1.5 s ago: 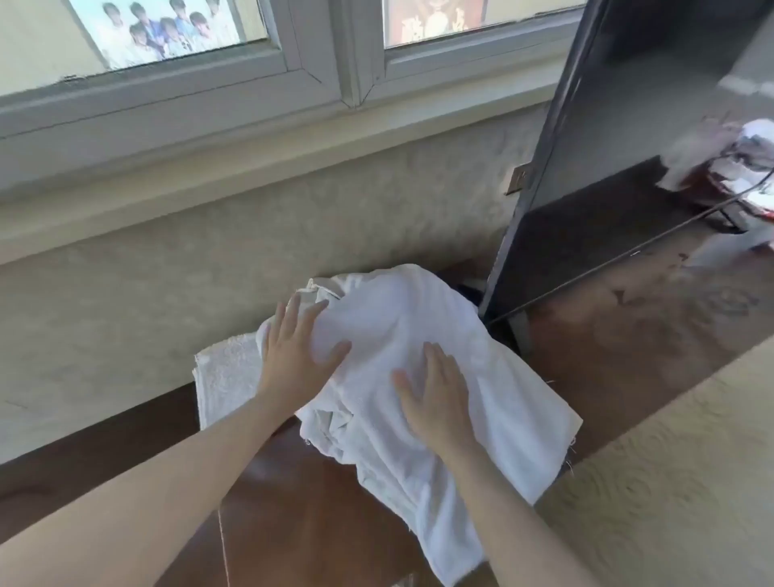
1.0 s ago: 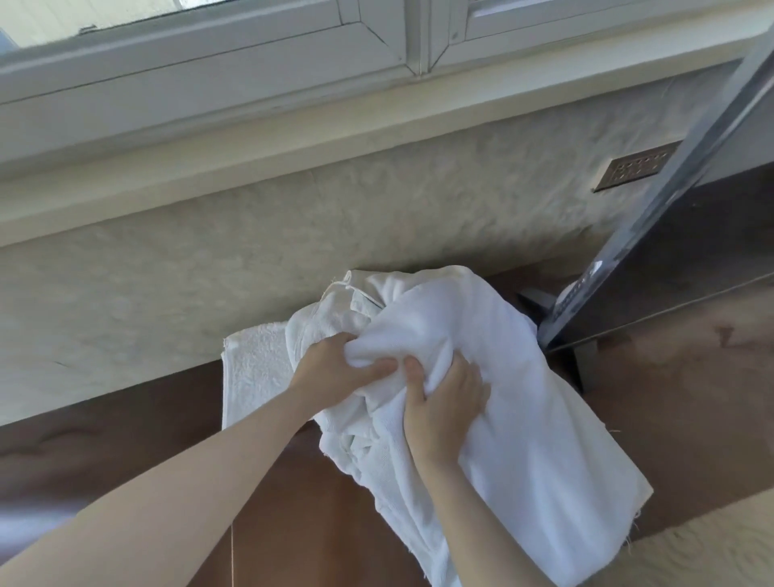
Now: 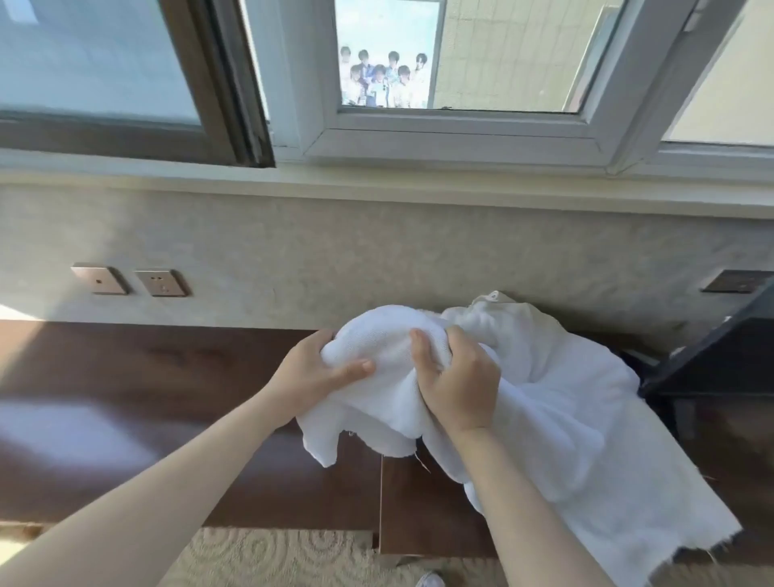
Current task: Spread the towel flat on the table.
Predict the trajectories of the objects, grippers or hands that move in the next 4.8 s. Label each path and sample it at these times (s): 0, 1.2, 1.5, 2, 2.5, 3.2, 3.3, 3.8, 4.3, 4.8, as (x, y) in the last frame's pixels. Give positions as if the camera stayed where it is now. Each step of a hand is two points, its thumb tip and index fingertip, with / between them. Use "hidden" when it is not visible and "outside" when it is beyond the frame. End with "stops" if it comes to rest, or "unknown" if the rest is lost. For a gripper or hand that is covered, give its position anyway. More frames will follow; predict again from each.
white towel: (435, 393) (68, 315) (119, 365) (131, 382) (107, 403) (102, 405) (100, 405) (103, 403) (92, 399) (98, 405)
left hand: (375, 365)/(359, 354) (28, 300)/outside (22, 374)/(36, 378) (70, 394)/(92, 368) (25, 425)/(43, 406) (47, 375)/(60, 356) (44, 375)/(58, 354) (67, 390)/(80, 365) (97, 420)/(119, 395) (194, 350)/(200, 355)
right hand: (421, 331)/(446, 363) (67, 277)/(103, 298) (102, 370)/(137, 361) (77, 390)/(108, 368) (53, 403)/(93, 389) (66, 395)/(102, 374) (63, 394)/(102, 375) (71, 402)/(105, 382) (116, 414)/(131, 400) (216, 394)/(212, 396)

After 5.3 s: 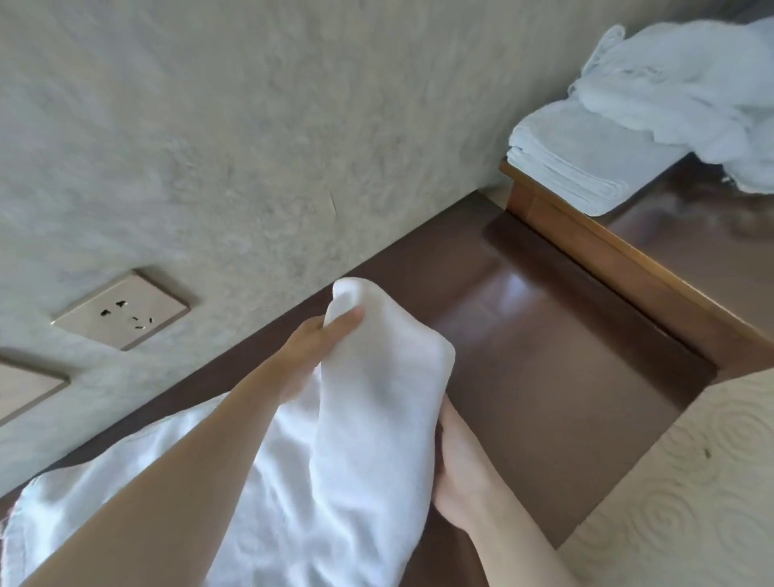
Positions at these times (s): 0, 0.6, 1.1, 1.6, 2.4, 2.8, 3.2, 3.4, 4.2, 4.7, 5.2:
white towel: (278, 472) (340, 458) (359, 459) (336, 481) (304, 502) (309, 484) (314, 476) (313, 475) (323, 484) (308, 514) (304, 525)
left hand: (364, 307)/(372, 328) (393, 296)/(389, 310) (401, 292)/(376, 292) (422, 357)/(407, 324) (366, 370)/(336, 336) (365, 371)/(336, 335) (361, 373)/(330, 335) (361, 374)/(330, 336) (362, 376)/(333, 338) (424, 485)/(387, 433) (421, 487)/(384, 437)
right hand: (433, 372)/(387, 382) (489, 382)/(472, 411) (548, 385)/(563, 421) (511, 394)/(518, 375) (389, 358)/(378, 323) (420, 303)/(419, 271) (399, 303)/(392, 272) (401, 302)/(401, 269) (445, 361)/(440, 322) (451, 417)/(442, 372) (450, 460)/(437, 410)

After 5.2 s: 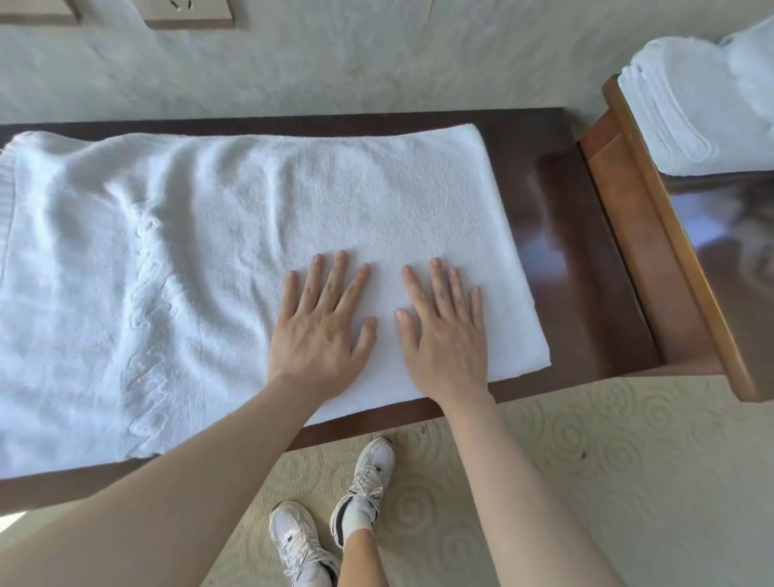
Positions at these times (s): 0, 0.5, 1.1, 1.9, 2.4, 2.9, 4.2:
white towel: (254, 290) (247, 285) (275, 290) (275, 286) (276, 286) (271, 280) (266, 280)
left hand: (370, 316)/(358, 263) (343, 326)/(346, 281) (239, 335)/(226, 281) (53, 255)/(34, 239) outside (163, 233)/(147, 193) (261, 192)/(254, 150)
right hand: (406, 309)/(416, 267) (412, 328)/(428, 282) (261, 312)/(282, 261) (258, 319)/(279, 263) (262, 316)/(279, 264) (263, 317)/(278, 263) (269, 315)/(280, 264)

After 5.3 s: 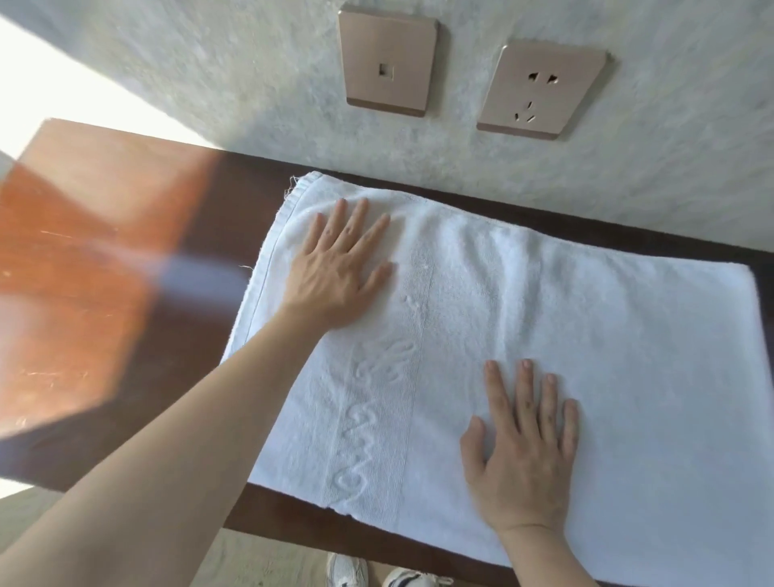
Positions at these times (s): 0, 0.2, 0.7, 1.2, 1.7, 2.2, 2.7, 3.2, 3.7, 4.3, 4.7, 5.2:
white towel: (496, 393) (496, 392) (470, 376) (489, 376) (484, 375) (472, 373) (481, 372) (512, 374) (560, 379) (505, 375) (414, 341) (368, 334)
left hand: (388, 257)/(376, 209) (356, 226)/(336, 184) (411, 429)/(400, 365) (446, 413)/(443, 350) (456, 384)/(448, 322) (458, 374)/(454, 315) (501, 371)/(492, 312) (667, 358)/(663, 305) outside/(754, 331) (657, 247)/(615, 254) (445, 181)/(434, 185) (305, 202)/(297, 221)
right hand: (481, 420)/(503, 366) (481, 422)/(502, 366) (480, 420)/(502, 365) (481, 419)/(503, 365) (483, 418)/(502, 365) (482, 415)/(501, 365) (647, 400)/(673, 356) (721, 428)/(752, 395) outside (571, 356)/(571, 374) (304, 304)/(333, 315) (220, 324)/(249, 333)

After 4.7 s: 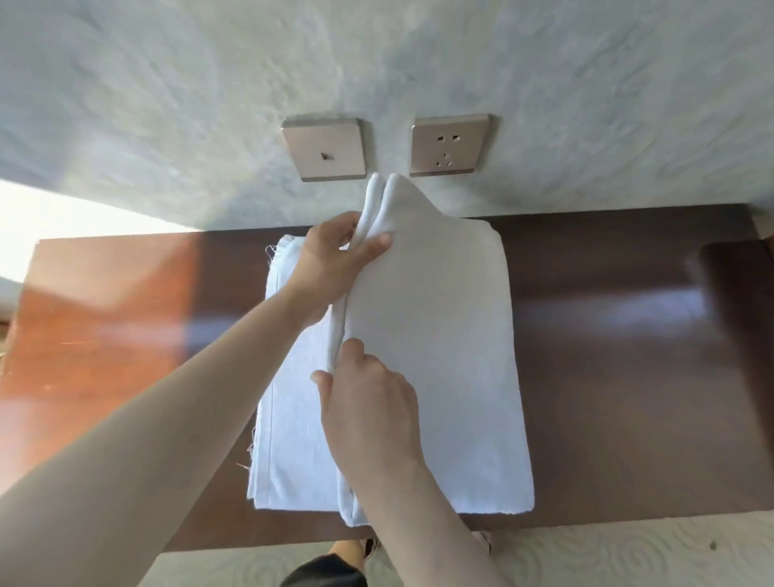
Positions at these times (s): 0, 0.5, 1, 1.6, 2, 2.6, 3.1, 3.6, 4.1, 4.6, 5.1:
white towel: (399, 363) (364, 359) (359, 355) (367, 369) (359, 371) (371, 351) (369, 354) (363, 360) (380, 361) (363, 350) (351, 336)
left hand: (392, 235)/(385, 239) (285, 265)/(281, 280) (293, 332)/(266, 317) (258, 442)/(248, 459) (330, 393)/(314, 361) (346, 300)/(333, 264) (374, 302)/(369, 269) (339, 443)/(317, 396) (321, 396)/(317, 345) (336, 354)/(322, 309) (320, 336)/(328, 281)
right hand: (311, 359)/(335, 360) (242, 384)/(268, 384) (341, 342)/(340, 319) (394, 369)/(404, 325) (394, 358)/(404, 314) (400, 352)/(409, 309) (404, 351)/(409, 309) (405, 350)/(410, 311) (403, 381)/(440, 344) (365, 359)/(382, 314) (378, 336)/(387, 294)

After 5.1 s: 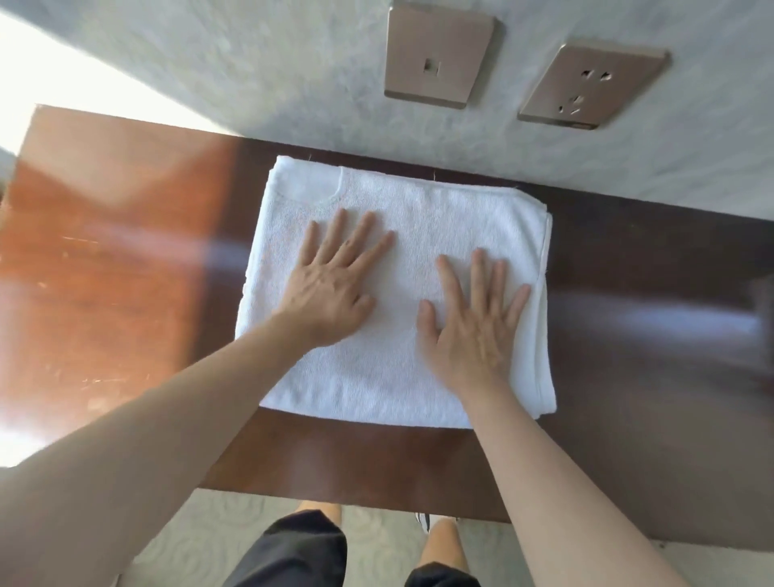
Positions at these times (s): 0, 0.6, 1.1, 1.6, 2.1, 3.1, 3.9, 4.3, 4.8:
white towel: (399, 297) (398, 296) (391, 307) (386, 302) (395, 265) (406, 204) (411, 210) (405, 213) (397, 224)
left hand: (367, 289)/(385, 228) (372, 328)/(363, 273) (327, 365)/(318, 307) (324, 409)/(338, 363) (346, 304)/(311, 307) (375, 130)/(361, 140) (349, 173)/(338, 129) (338, 166)/(306, 122) (287, 164)/(253, 196)
right hand: (429, 302)/(448, 257) (458, 321)/(484, 276) (435, 359)/(458, 305) (378, 408)/(382, 347) (408, 347)/(430, 311) (439, 169)/(481, 170) (498, 191)/(527, 161) (508, 191)/(522, 159) (530, 195)/(550, 219)

